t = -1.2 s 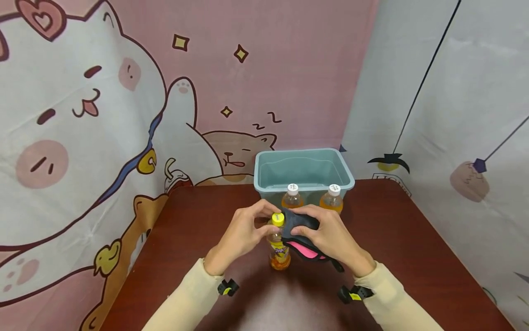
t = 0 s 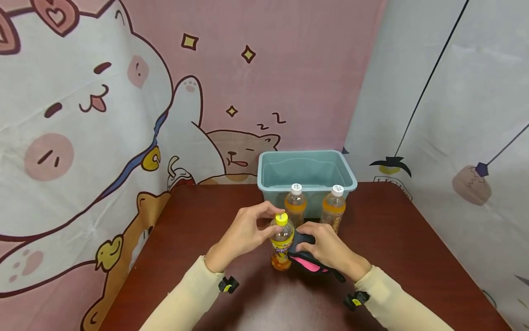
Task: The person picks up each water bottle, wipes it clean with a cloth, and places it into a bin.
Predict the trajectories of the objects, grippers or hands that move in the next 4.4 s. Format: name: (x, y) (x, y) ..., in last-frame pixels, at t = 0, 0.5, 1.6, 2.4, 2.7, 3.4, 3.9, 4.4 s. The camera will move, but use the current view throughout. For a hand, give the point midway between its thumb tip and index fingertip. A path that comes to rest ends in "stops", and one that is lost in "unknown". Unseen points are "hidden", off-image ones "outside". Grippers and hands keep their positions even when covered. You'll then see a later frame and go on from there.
gray and pink cloth: (308, 255) (306, 265) (308, 247) (305, 239) (305, 240) (307, 253) (307, 267) (307, 266)
right hand: (299, 243) (299, 256) (299, 236) (297, 226) (298, 229) (300, 241) (298, 255) (298, 254)

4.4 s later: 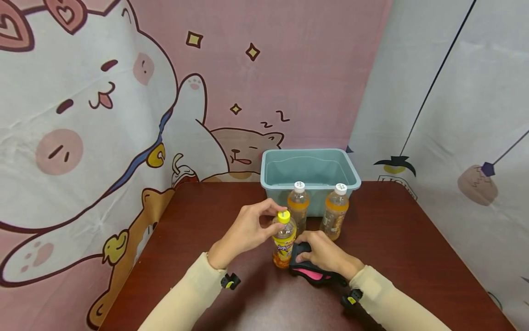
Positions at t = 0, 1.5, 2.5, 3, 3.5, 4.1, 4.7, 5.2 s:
gray and pink cloth: (309, 264) (307, 236) (308, 239) (309, 251) (309, 264) (308, 264) (310, 248) (307, 237)
right hand: (301, 252) (299, 223) (302, 229) (303, 239) (301, 253) (301, 253) (302, 235) (298, 224)

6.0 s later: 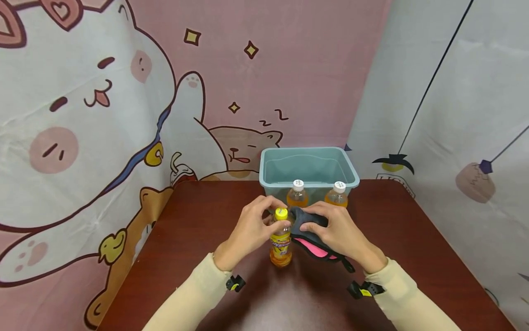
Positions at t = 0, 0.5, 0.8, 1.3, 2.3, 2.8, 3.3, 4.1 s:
gray and pink cloth: (312, 234) (306, 230) (304, 231) (306, 234) (308, 251) (306, 260) (307, 262) (309, 249)
right hand: (306, 220) (302, 217) (297, 218) (299, 223) (301, 238) (299, 249) (299, 250) (300, 236)

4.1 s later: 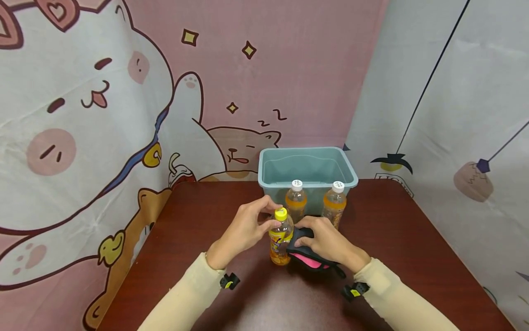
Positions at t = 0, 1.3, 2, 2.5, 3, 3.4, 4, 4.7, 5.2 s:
gray and pink cloth: (308, 249) (304, 233) (305, 235) (306, 238) (307, 252) (306, 261) (306, 262) (308, 245) (303, 233)
right hand: (299, 237) (296, 220) (297, 223) (300, 227) (300, 239) (297, 251) (298, 250) (299, 232) (296, 220)

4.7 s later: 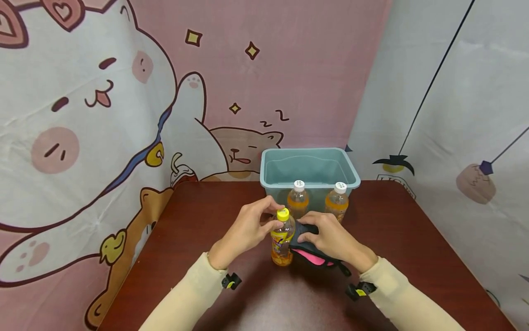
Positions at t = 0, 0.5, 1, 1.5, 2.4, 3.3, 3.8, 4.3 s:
gray and pink cloth: (310, 246) (305, 233) (306, 235) (308, 238) (308, 259) (308, 257) (311, 240) (305, 230)
right hand: (301, 232) (298, 220) (298, 222) (302, 227) (299, 247) (299, 245) (302, 227) (295, 216)

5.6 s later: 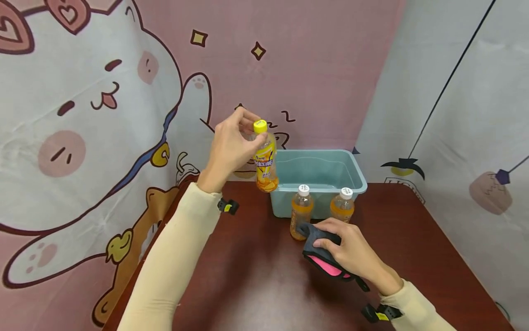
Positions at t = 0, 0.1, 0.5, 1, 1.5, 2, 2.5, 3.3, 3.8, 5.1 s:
yellow-capped tea bottle: (265, 157) (268, 150) (278, 146) (284, 154) (285, 160) (284, 165) stops
gray and pink cloth: (325, 252) (326, 253) (333, 256) (339, 259) (345, 261) (346, 262) (345, 264) (344, 266) (343, 259) (311, 230)
white-capped tea bottle: (301, 213) (301, 213) (301, 213) (301, 213) (301, 213) (301, 213) (301, 213) (301, 213) (304, 213) (296, 233)
left hand: (267, 128) (271, 120) (280, 119) (287, 132) (288, 143) (287, 149) (283, 149) (314, 182) (315, 195) (305, 211)
right hand: (317, 237) (318, 238) (326, 241) (332, 244) (336, 246) (338, 246) (337, 249) (336, 248) (339, 243) (309, 214)

